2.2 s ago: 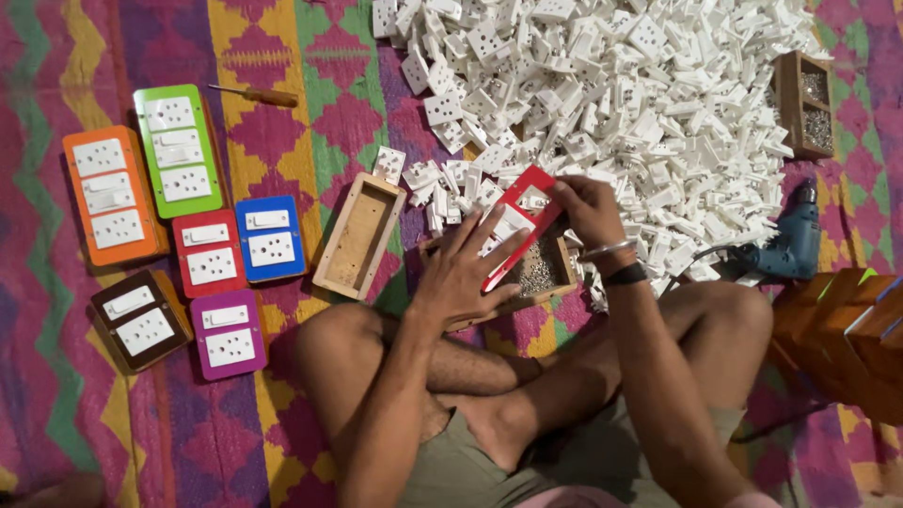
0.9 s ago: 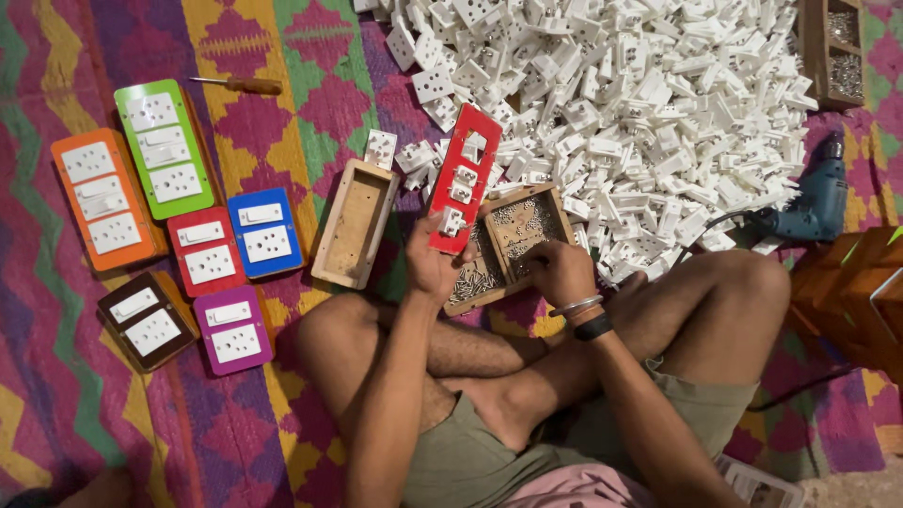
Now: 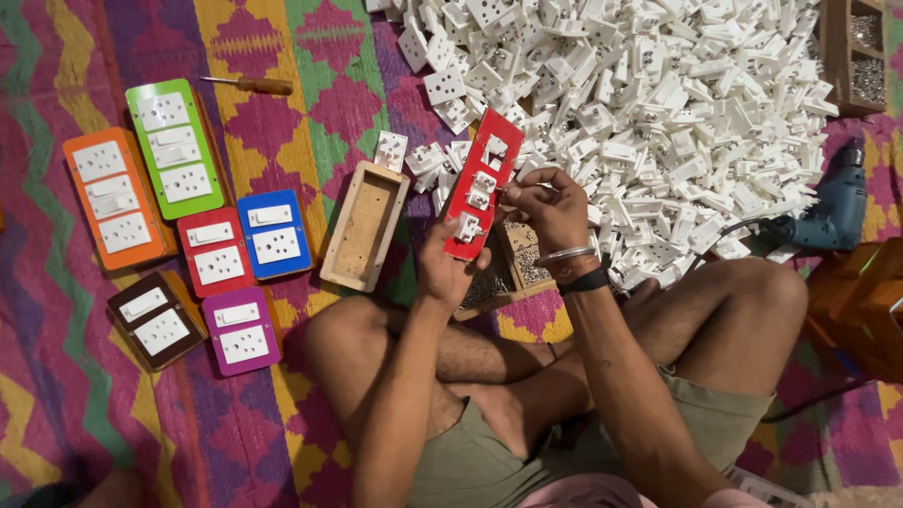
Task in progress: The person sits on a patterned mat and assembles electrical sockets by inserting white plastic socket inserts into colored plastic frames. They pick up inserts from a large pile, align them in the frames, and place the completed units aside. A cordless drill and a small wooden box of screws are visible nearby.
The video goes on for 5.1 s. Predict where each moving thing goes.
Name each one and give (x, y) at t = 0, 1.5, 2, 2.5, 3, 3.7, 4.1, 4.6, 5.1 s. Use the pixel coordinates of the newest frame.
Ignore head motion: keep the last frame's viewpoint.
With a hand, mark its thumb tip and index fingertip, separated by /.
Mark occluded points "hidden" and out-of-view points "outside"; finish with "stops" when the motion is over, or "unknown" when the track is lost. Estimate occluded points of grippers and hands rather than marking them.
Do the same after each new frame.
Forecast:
right hand: (516, 191)/(526, 182) (502, 191)/(516, 175) (506, 187)/(525, 189) (506, 192)/(512, 190) (515, 180)/(517, 198) (531, 216)/(525, 182) (532, 263)/(524, 255) (528, 251)/(531, 247) (515, 201)/(512, 208)

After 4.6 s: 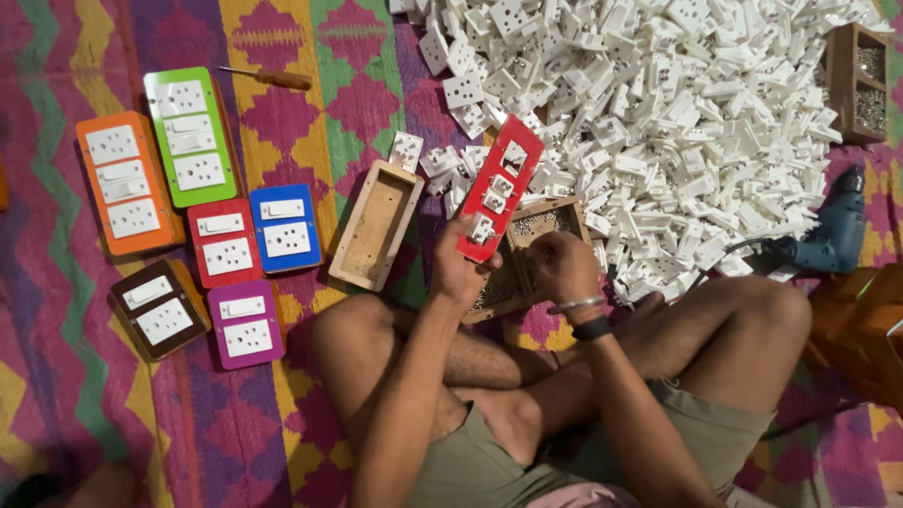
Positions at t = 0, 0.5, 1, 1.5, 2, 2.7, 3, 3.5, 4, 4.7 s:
right hand: (533, 258)/(536, 254) (524, 207)/(521, 214) (515, 208)/(511, 211) (511, 209)/(515, 208) (512, 217)/(514, 208) (509, 217)/(515, 212) (508, 217)/(510, 207) (504, 217)/(514, 210) (509, 216)/(516, 211) (512, 252)/(519, 208)

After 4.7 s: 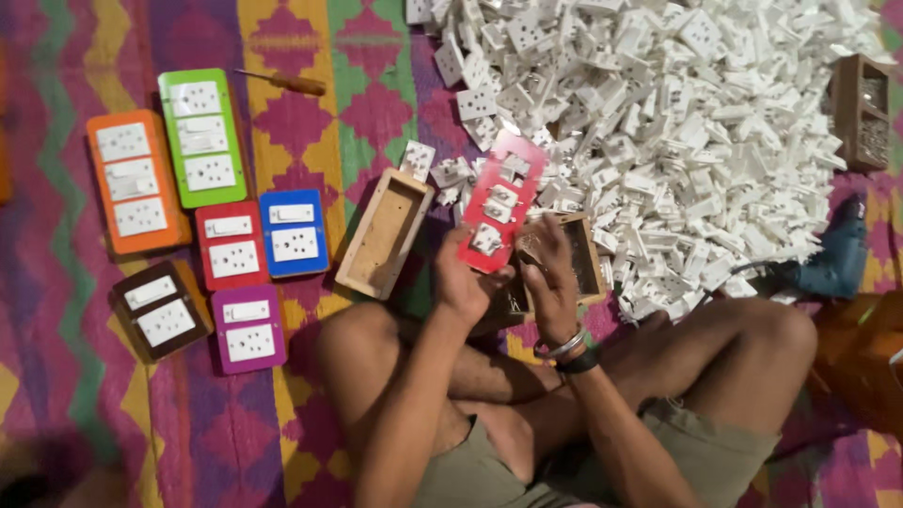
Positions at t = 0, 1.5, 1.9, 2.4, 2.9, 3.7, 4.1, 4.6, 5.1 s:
red faceplate with white socket inserts: (501, 200) (530, 203) stops
left hand: (467, 219)/(496, 213) (505, 233)/(520, 207) (510, 234)/(516, 197) (508, 234)/(514, 197) (511, 235)/(515, 194) (511, 235)/(514, 191) (513, 236)/(514, 190) stops
right hand: (523, 262)/(532, 217) (545, 196)/(543, 190) (542, 198)/(540, 192) (535, 198)/(538, 194) (540, 188)/(539, 194) (533, 204)/(537, 199) (537, 202)/(540, 199) stops

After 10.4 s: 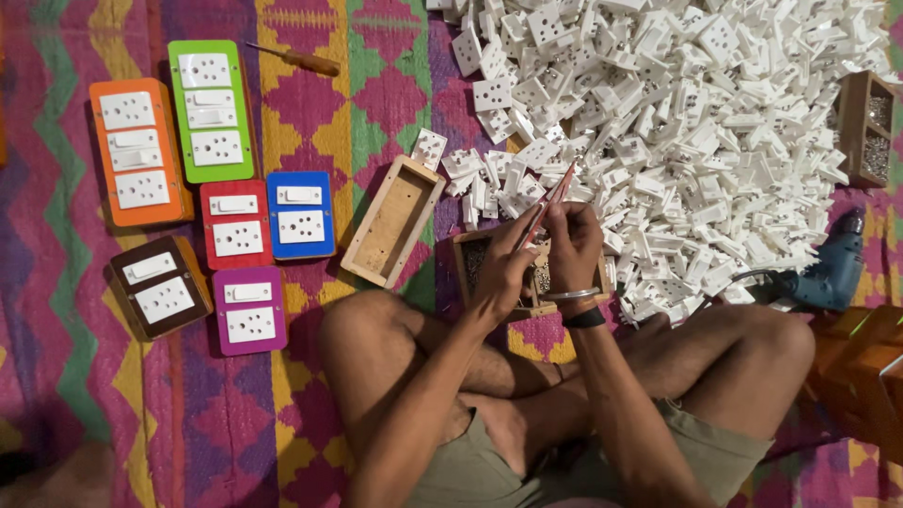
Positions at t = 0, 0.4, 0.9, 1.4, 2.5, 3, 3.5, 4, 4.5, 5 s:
red faceplate with white socket inserts: (543, 212) (563, 219) (555, 212) (535, 201) (548, 217) stops
left hand: (535, 244)/(539, 197) (552, 257)/(554, 214) (534, 243)/(538, 206) (517, 238)/(521, 195) (524, 244)/(533, 204) (527, 245)/(536, 203) (527, 246)/(535, 202) (530, 250)/(537, 203) (531, 248)/(540, 204) (536, 253)/(540, 202)
right hand: (556, 208)/(555, 213) (574, 223)/(569, 221) (575, 247)/(576, 241) (556, 289)/(557, 272) (571, 238)/(569, 236) (562, 212)/(557, 209) (551, 215)/(560, 209) (556, 220)/(560, 213) stops

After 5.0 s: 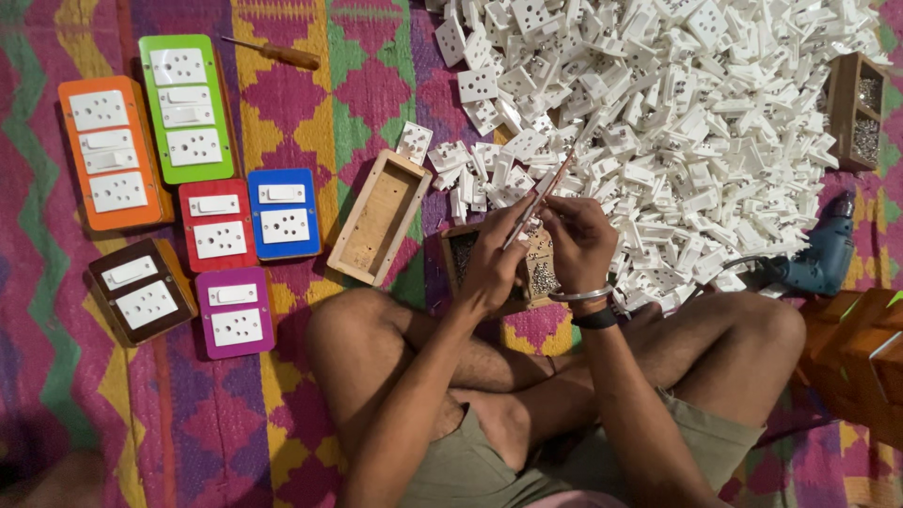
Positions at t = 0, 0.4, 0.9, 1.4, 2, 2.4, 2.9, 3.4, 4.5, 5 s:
left hand: (527, 241)/(530, 189) (525, 242)/(529, 195) (524, 241)/(528, 195) (522, 235)/(527, 194) (509, 223)/(512, 201) (501, 220)/(508, 198) (507, 224)/(515, 207) (507, 223)/(515, 206) (514, 226)/(521, 212) (518, 230)/(524, 214)
right hand: (546, 211)/(551, 201) (548, 210)/(554, 201) (555, 197)/(556, 197) (556, 193)/(568, 195) (566, 232)/(569, 224) (538, 269)/(533, 265) (549, 217)/(550, 210) (537, 211)/(539, 206) (542, 194)/(554, 193) (540, 205)/(564, 196)

